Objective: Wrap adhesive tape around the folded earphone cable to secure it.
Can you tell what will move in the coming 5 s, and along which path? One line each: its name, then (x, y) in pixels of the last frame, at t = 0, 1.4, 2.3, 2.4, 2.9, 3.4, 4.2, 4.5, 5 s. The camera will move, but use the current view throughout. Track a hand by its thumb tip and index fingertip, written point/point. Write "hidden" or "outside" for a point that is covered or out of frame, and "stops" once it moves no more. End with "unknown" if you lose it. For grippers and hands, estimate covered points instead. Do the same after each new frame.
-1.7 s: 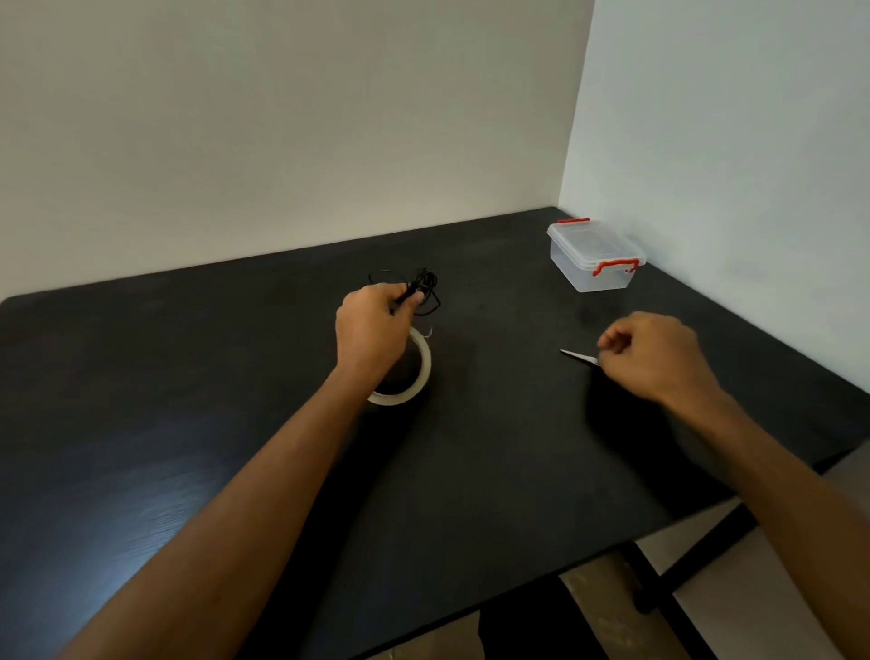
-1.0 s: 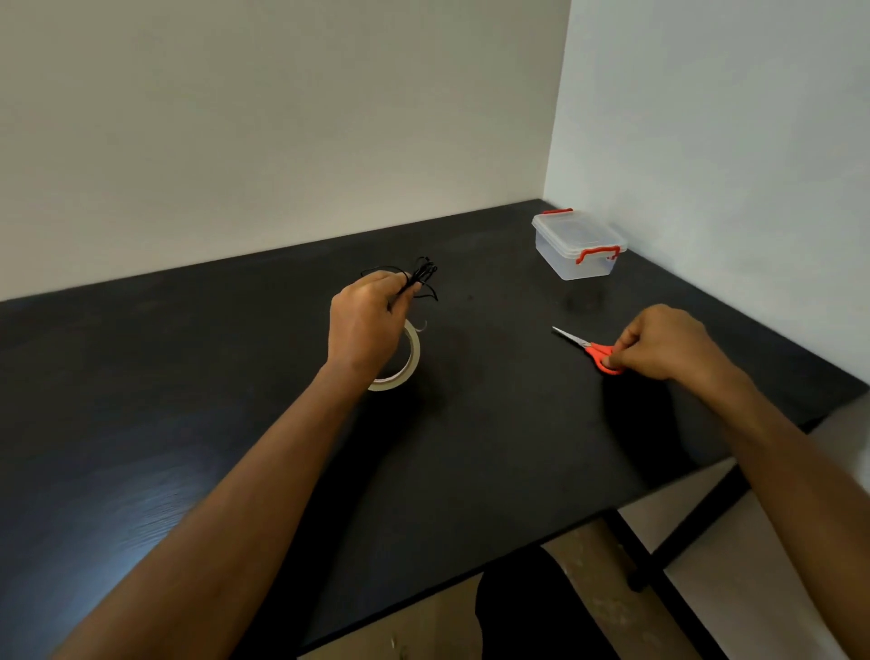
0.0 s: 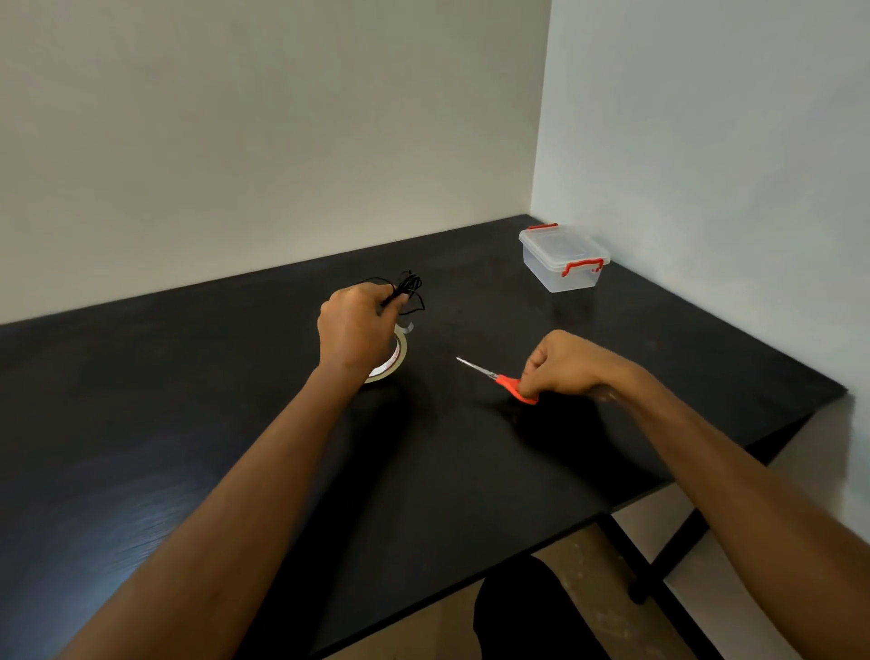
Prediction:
orange-handled scissors: (499, 378) (418, 360) (415, 350) (413, 351) (413, 353) (423, 355) (436, 391) (432, 395) (418, 396)
small piece of clear tape: hidden hidden hidden hidden hidden (421, 340) (423, 377) (419, 376) (413, 374)
right hand: (520, 398)/(533, 401) (399, 354)/(435, 394) (398, 342)/(426, 379) (397, 346)/(424, 381) (398, 355)/(418, 388) (407, 354)/(434, 386) (451, 420)/(459, 386) (457, 416)/(450, 404) (408, 373)/(419, 373)

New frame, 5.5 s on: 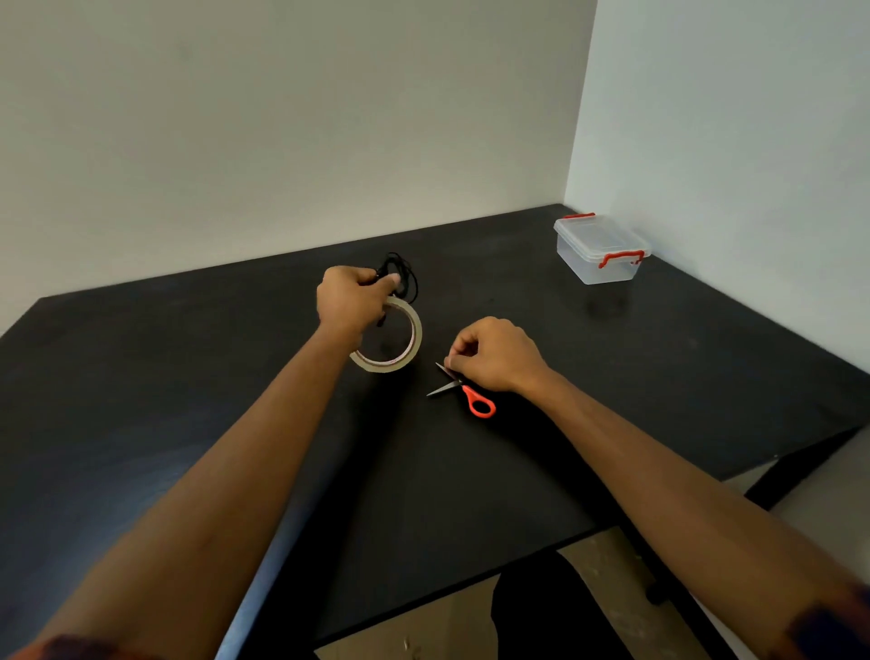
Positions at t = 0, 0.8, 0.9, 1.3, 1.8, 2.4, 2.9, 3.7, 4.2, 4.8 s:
black coiled earphone cable: (397, 272) (341, 287) (335, 289) (333, 320) (333, 334) (334, 352) (332, 334) (333, 334) stops
roll of adhesive tape: (386, 335) (344, 373) stops
small piece of clear tape: (449, 361) (366, 304) (339, 293) (335, 286) (339, 291) (330, 334) (331, 302) (330, 309) (326, 302) hidden
left hand: (394, 275)/(390, 286) (340, 291)/(338, 302) (338, 295)/(340, 306) (322, 309)/(327, 325) (326, 322)/(328, 329) (327, 337)/(341, 341) (322, 313)/(333, 323) (321, 311)/(330, 321) (317, 305)/(327, 319) (323, 302)/(333, 315)
right hand: (446, 359)/(451, 367) (380, 297)/(376, 303) (347, 291)/(345, 297) (345, 278)/(342, 282) (341, 292)/(333, 298) (330, 335)/(330, 339) (331, 303)/(328, 310) (336, 310)/(337, 308) (330, 304)/(344, 282) (338, 299)/(334, 301)

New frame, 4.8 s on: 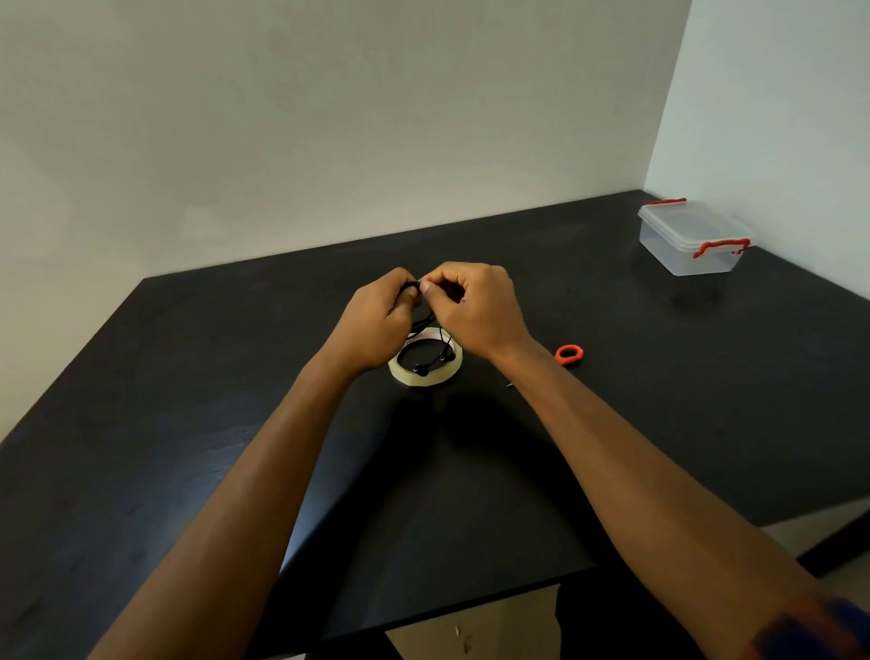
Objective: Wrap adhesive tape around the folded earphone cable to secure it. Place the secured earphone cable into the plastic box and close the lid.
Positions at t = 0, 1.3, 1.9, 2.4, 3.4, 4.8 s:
black coiled earphone cable: (421, 313) (421, 315) (424, 305) (433, 326) (440, 318) (676, 191)
clear plastic box with red latches: (692, 249) (692, 249) (692, 249) (692, 249) (692, 249) (669, 195)
clear plastic lid: (695, 223) (695, 223) (695, 223) (695, 223) (695, 223) (675, 187)
left hand: (409, 286)/(419, 299) (408, 289)/(421, 300) (409, 286)/(431, 292) (415, 293)/(427, 282) (428, 308)/(435, 299) (496, 234)/(504, 233)
right hand: (425, 283)/(420, 285) (425, 288)/(416, 277) (435, 277)/(417, 267) (430, 285)/(410, 270) (431, 272)/(427, 284) (696, 160)/(690, 191)

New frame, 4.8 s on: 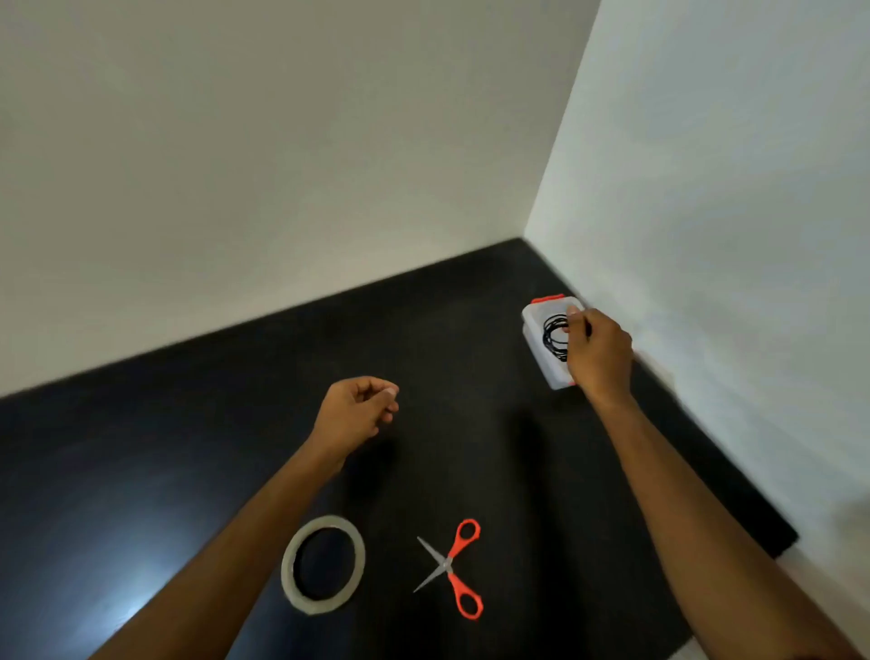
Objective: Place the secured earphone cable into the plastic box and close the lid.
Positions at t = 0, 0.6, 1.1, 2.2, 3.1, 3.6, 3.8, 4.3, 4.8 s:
black coiled earphone cable: (559, 336) (511, 352) (479, 362) (546, 342) (571, 381) (510, 370) (483, 399) (489, 401) hidden
clear plastic box with red latches: (553, 351) (527, 362) (510, 384) (526, 381) (514, 382) stops
clear plastic lid: (559, 335) (530, 352) (513, 374) (528, 374) (524, 366) (449, 338) (442, 350) (455, 353) (519, 354)
left hand: (387, 391)/(395, 390) (474, 340)/(467, 322) (457, 390)/(456, 390) (536, 426)/(509, 351) (540, 418)/(520, 335) (458, 357)/(414, 319) (459, 372)/(402, 326) (469, 380)/(414, 323) (534, 406)/(509, 323)
right hand: (577, 311)/(570, 337) (505, 329)/(504, 345) (490, 336)/(483, 349) (562, 322)/(555, 339) (589, 365)/(569, 375) (513, 340)/(517, 359) (483, 374)/(486, 378) (493, 369)/(496, 377) (563, 342)/(562, 356)

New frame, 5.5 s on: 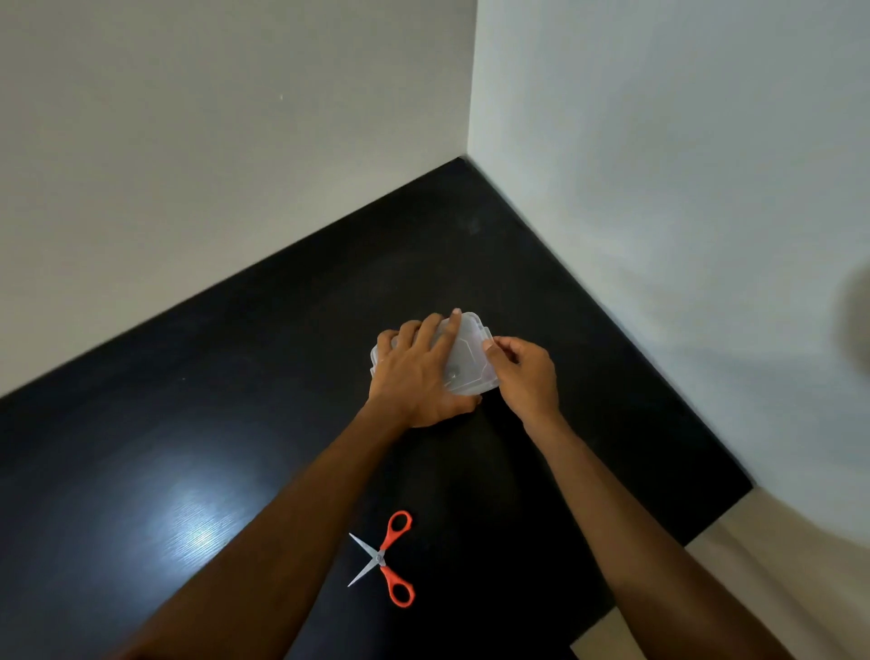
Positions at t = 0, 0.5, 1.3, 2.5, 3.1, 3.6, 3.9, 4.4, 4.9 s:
black coiled earphone cable: hidden hidden hidden (428, 376) (447, 365) (491, 332) (517, 313) stops
roll of adhesive tape: (246, 577) (246, 577) (246, 577) (246, 577) (246, 577) (246, 577) (246, 577) (234, 613) (335, 541)
orange-handled scissors: (381, 558) (381, 558) (381, 558) (381, 558) (381, 558) (381, 558) (381, 558) (383, 562) (485, 477)
clear plastic box with red latches: (442, 363) (438, 366) (438, 367) (429, 372) (454, 368) (514, 308) (521, 314) stops
clear plastic lid: (436, 358) (433, 362) (434, 363) (428, 366) (456, 362) (516, 303) (524, 309) stops
left hand: (481, 398)/(453, 311) (470, 406)/(453, 317) (478, 403)/(449, 313) (399, 395)/(390, 382) (409, 360)/(400, 333) (440, 346)/(430, 326) (326, 465)/(312, 438) (291, 624)/(216, 562) (364, 549)/(308, 478)
right hand: (485, 340)/(484, 347) (483, 345)/(486, 347) (478, 352)/(483, 348) (476, 353)/(477, 352) (473, 371)/(486, 321) (493, 344)/(509, 298) (431, 409)/(444, 366) (378, 582)/(377, 539) (491, 492)/(488, 467)

